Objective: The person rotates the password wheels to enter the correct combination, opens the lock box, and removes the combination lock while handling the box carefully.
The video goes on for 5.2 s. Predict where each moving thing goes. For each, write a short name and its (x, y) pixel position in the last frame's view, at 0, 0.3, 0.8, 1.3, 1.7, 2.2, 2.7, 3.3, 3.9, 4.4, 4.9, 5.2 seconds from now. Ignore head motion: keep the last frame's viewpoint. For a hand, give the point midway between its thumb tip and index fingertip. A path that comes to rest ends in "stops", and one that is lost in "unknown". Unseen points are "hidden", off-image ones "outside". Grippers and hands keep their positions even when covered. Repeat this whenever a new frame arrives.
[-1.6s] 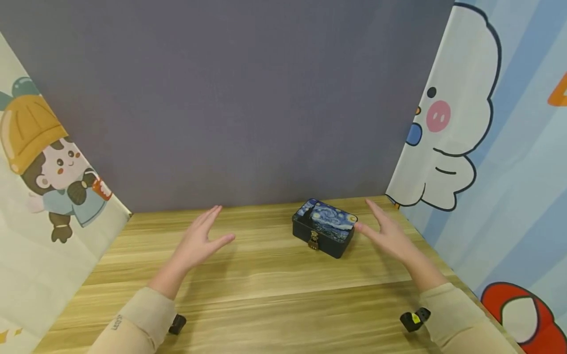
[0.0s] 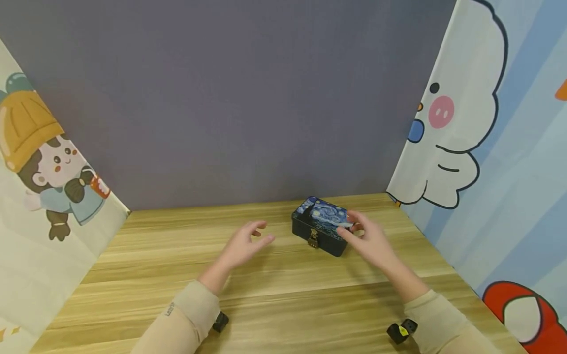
left hand: (272, 231) (277, 233) (283, 234) (291, 237) (296, 240) (306, 242) (306, 244) stops
right hand: (345, 223) (336, 227) (327, 236) (323, 250) (321, 253) stops

